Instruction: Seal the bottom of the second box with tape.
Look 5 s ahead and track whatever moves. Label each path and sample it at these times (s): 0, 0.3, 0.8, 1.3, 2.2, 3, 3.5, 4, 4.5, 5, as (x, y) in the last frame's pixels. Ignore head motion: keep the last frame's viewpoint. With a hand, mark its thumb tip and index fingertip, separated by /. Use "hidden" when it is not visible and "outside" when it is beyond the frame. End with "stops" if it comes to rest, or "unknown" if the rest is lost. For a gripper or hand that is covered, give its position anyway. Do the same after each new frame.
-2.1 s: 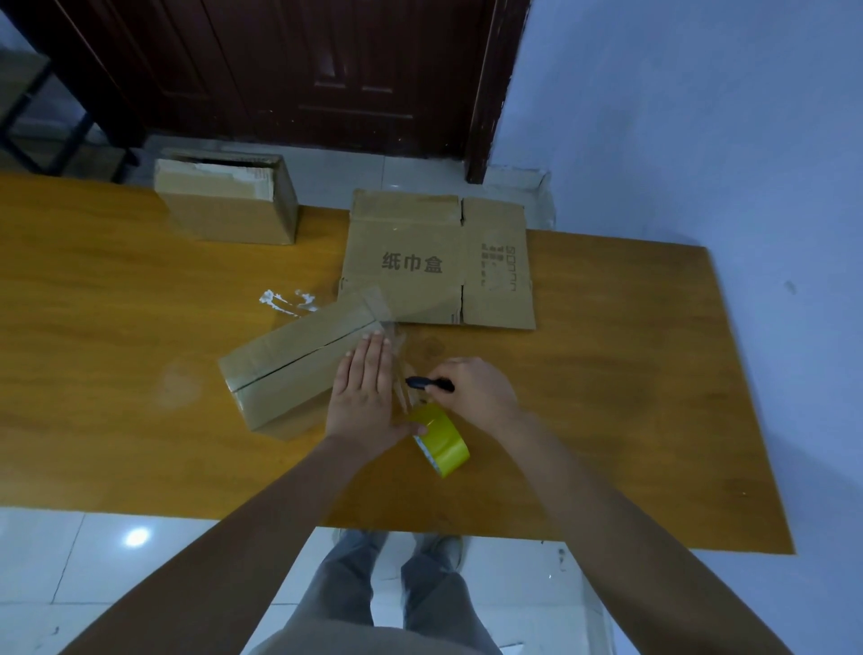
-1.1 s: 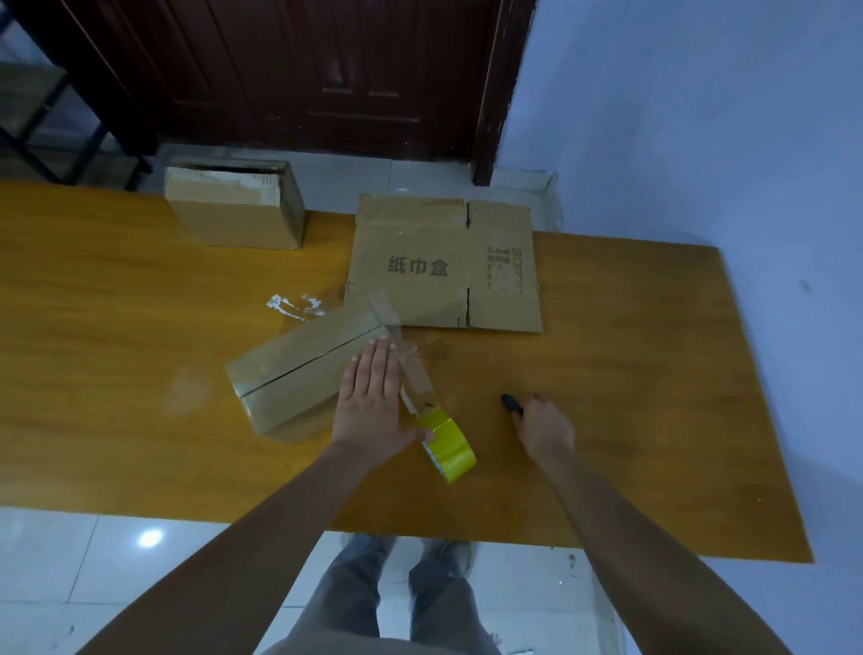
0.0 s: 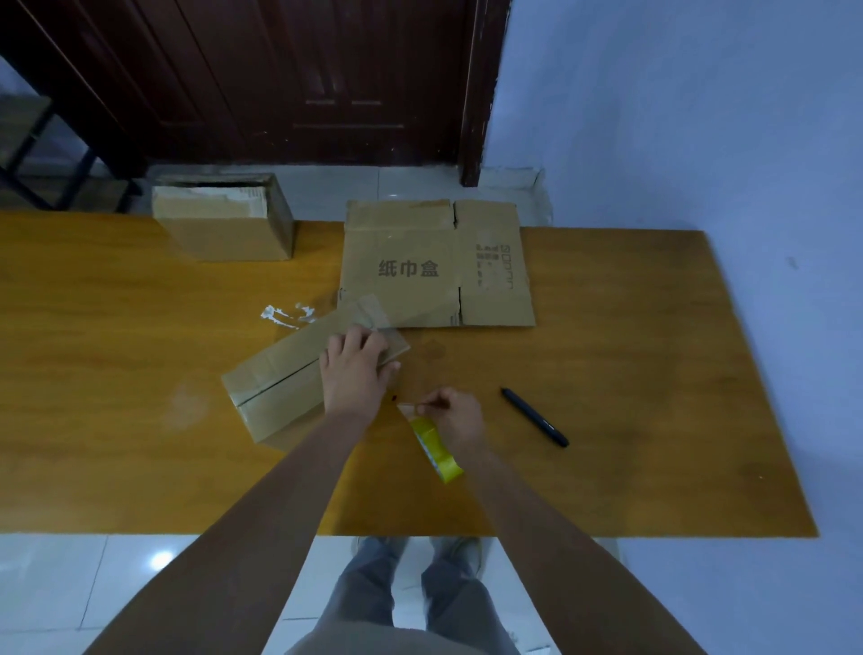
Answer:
small closed cardboard box: (307, 374) (308, 375) (271, 364) (257, 358) (267, 367) stops
yellow tape roll: (437, 450) (435, 452) (429, 448) (456, 470) (396, 422) (376, 434) stops
left hand: (391, 368)/(377, 356) (388, 378)/(374, 359) (343, 408)/(337, 384) (336, 334)/(332, 320) (333, 345)/(325, 329) (333, 347)/(325, 333) (321, 348)/(319, 323) stops
right hand: (422, 409)/(421, 408) (423, 412)/(420, 412) (431, 401)/(430, 398) (450, 422)/(444, 423) (408, 399)/(396, 400) (400, 396)/(403, 376) (402, 342)/(398, 334) (346, 359)/(338, 343) (352, 326)/(350, 299) (349, 321)/(350, 328)

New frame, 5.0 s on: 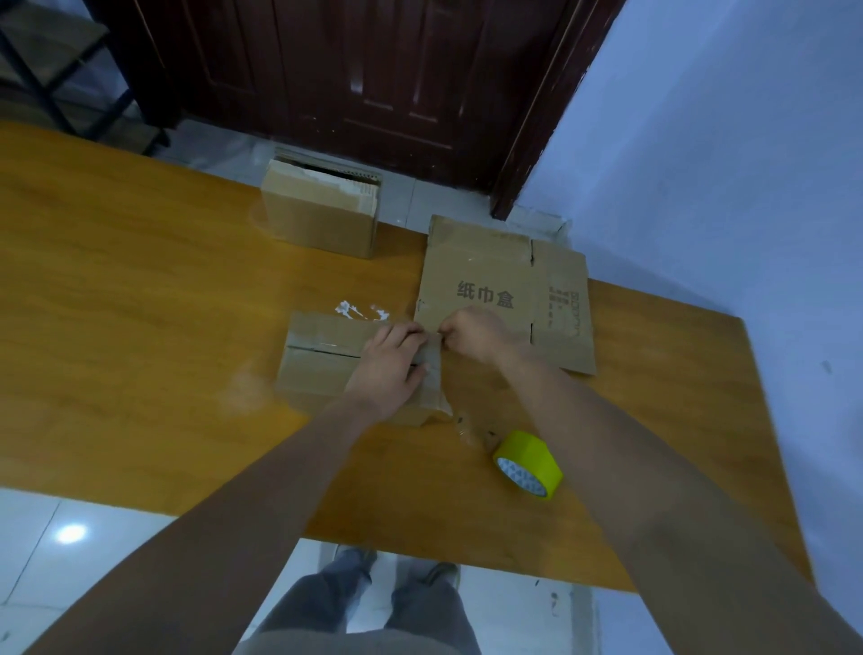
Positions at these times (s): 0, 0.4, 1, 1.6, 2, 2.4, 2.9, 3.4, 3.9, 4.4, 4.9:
small closed cardboard box: (357, 366) (357, 366) (357, 366) (357, 366) (357, 366) (357, 366) (357, 366) (357, 366) (356, 370) (368, 371) (370, 392)
left hand: (426, 358)/(425, 330) (423, 360)/(422, 332) (426, 359)/(424, 330) (427, 358)/(424, 328) (426, 360)/(424, 331) (428, 359)/(426, 330) (427, 361)/(425, 331) (426, 362)/(421, 334) (422, 365)/(418, 338) (289, 346)/(276, 340) (317, 351)/(277, 345)
right hand: (448, 338)/(443, 344) (441, 350)/(434, 354) (472, 384)/(454, 368) (430, 418)/(446, 397) (431, 451)/(446, 441) (442, 442)/(452, 433) (442, 428)/(452, 418) (437, 400)/(457, 400) (438, 384)/(449, 397) (419, 333)/(421, 311) (404, 406)/(423, 386)

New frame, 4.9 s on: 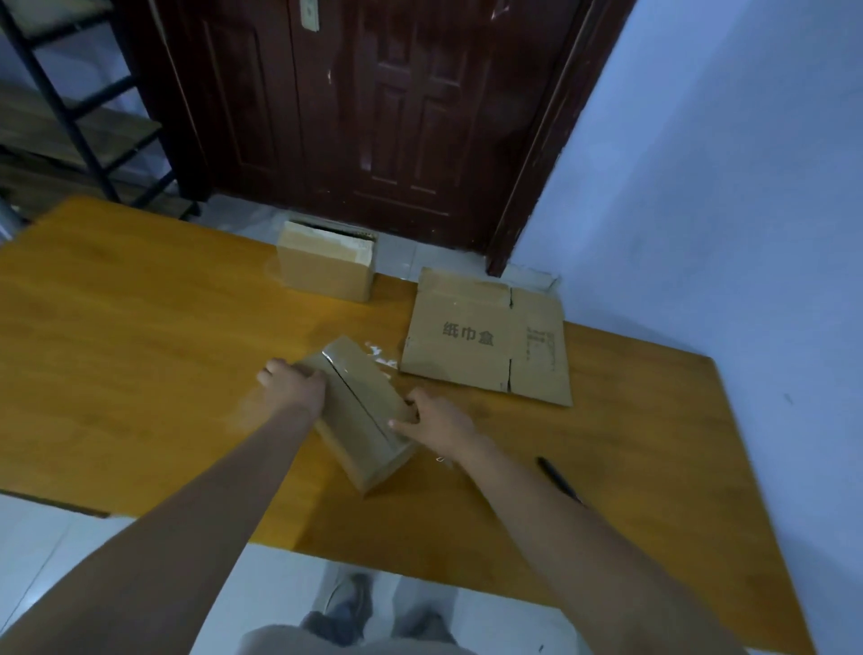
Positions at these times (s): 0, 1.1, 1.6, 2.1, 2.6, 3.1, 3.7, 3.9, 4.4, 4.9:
yellow tape roll: (497, 474) (497, 474) (489, 476) (481, 478) (499, 399) (505, 376) (514, 340) (505, 366) (485, 434) (484, 473)
left hand: (316, 372)/(283, 368) (425, 421)/(425, 363) (418, 400)/(423, 368) (418, 394)/(423, 368) (478, 355)/(463, 354) (469, 303)/(469, 319) (449, 284)/(454, 291) (465, 284)/(468, 295) (454, 296)/(460, 310) (460, 328)/(461, 345)
right hand: (388, 422)/(407, 407) (470, 446)/(469, 458) unknown

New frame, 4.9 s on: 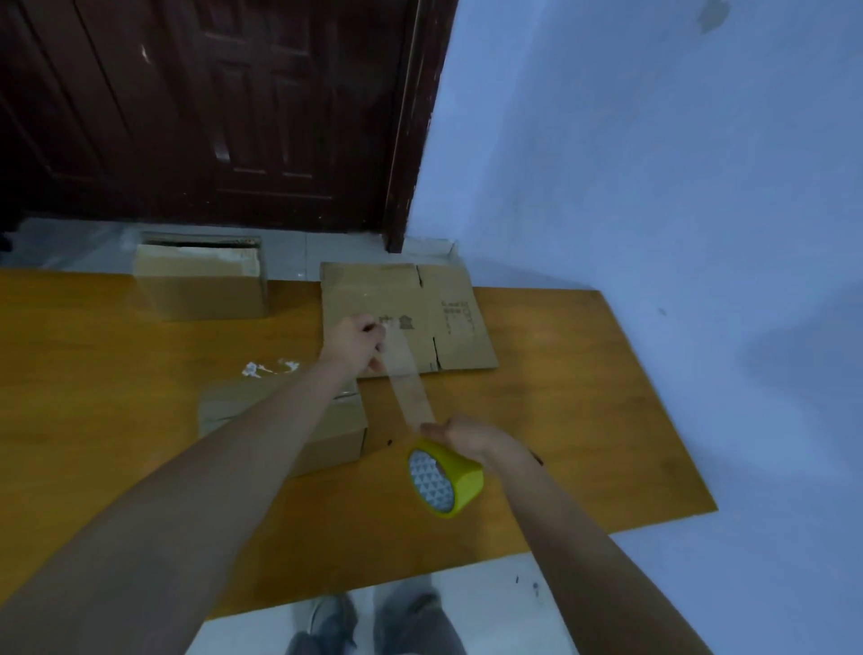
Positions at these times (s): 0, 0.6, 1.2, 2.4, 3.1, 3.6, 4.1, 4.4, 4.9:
yellow tape roll: (444, 478) (421, 442) (399, 466) (389, 474) (383, 471) (379, 465) (379, 467) (382, 460) (373, 475)
left hand: (377, 324)/(382, 341) (350, 327)/(347, 328) (348, 338)/(345, 340) (350, 340)/(350, 343) (348, 356)/(349, 357) (342, 367)/(344, 367) (326, 360)/(333, 358) (335, 361)/(338, 353) (341, 413)/(346, 398)
right hand: (409, 419)/(431, 433) (418, 417)/(412, 429) (389, 449)/(391, 462) (377, 456)/(377, 468) (368, 452)/(378, 470) (362, 443)/(369, 461) (371, 450)/(385, 465) (373, 446)/(372, 460) (361, 440)/(363, 446)

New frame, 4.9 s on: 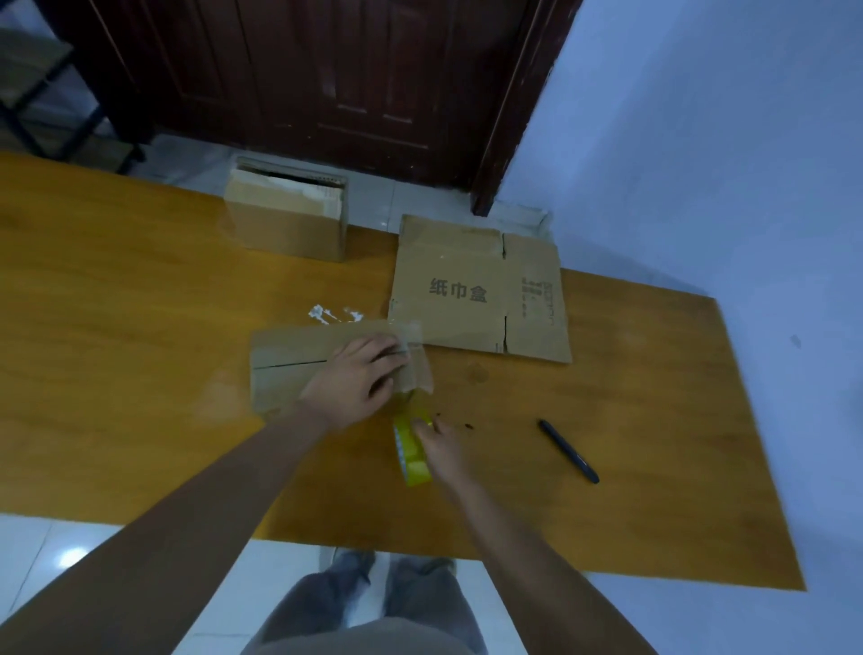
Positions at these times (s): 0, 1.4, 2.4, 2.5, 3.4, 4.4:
black pen: (569, 451) (569, 451) (521, 436) (493, 441) (449, 425) (446, 425)
left hand: (391, 379)/(400, 363) (412, 455)/(399, 373) (422, 457)/(397, 371) (422, 455)/(395, 373) (422, 463)/(397, 373) (415, 470)/(396, 372)
right hand: (407, 411)/(408, 415) (424, 428)/(430, 427) (518, 439)/(523, 432) (484, 445)/(488, 436) (444, 423)/(447, 420) (443, 421)/(446, 422)

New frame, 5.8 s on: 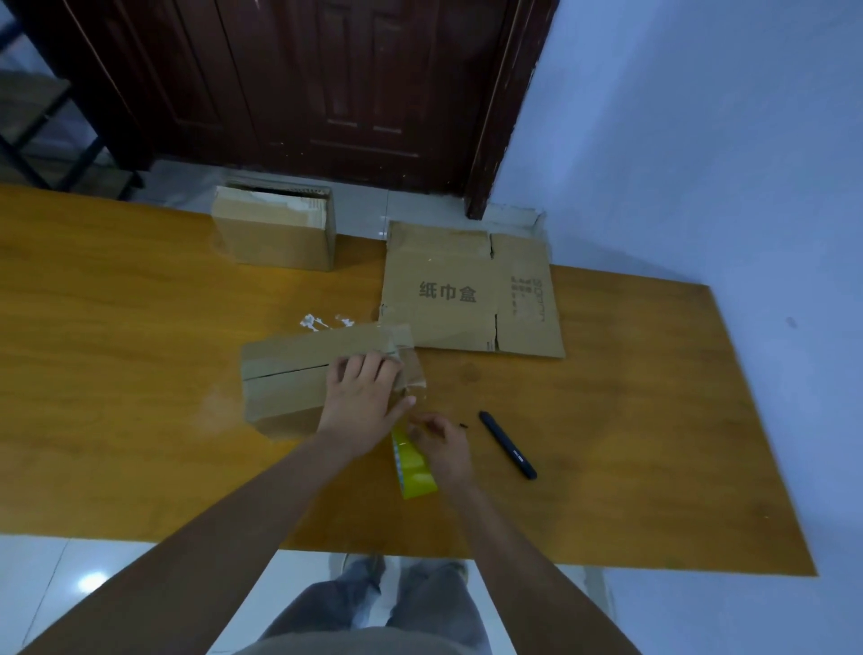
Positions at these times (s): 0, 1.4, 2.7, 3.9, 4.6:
small closed cardboard box: (324, 380) (288, 381) (279, 366) stops
yellow tape roll: (414, 463) (427, 467) (445, 453) (472, 481) (470, 480)
left hand: (411, 395)/(390, 373) (362, 417)/(352, 380) (342, 362)/(341, 331) stops
right hand: (407, 426)/(407, 418) (425, 420)/(432, 437) (405, 387)/(410, 400) (415, 438)/(415, 443) (418, 427)/(398, 410)

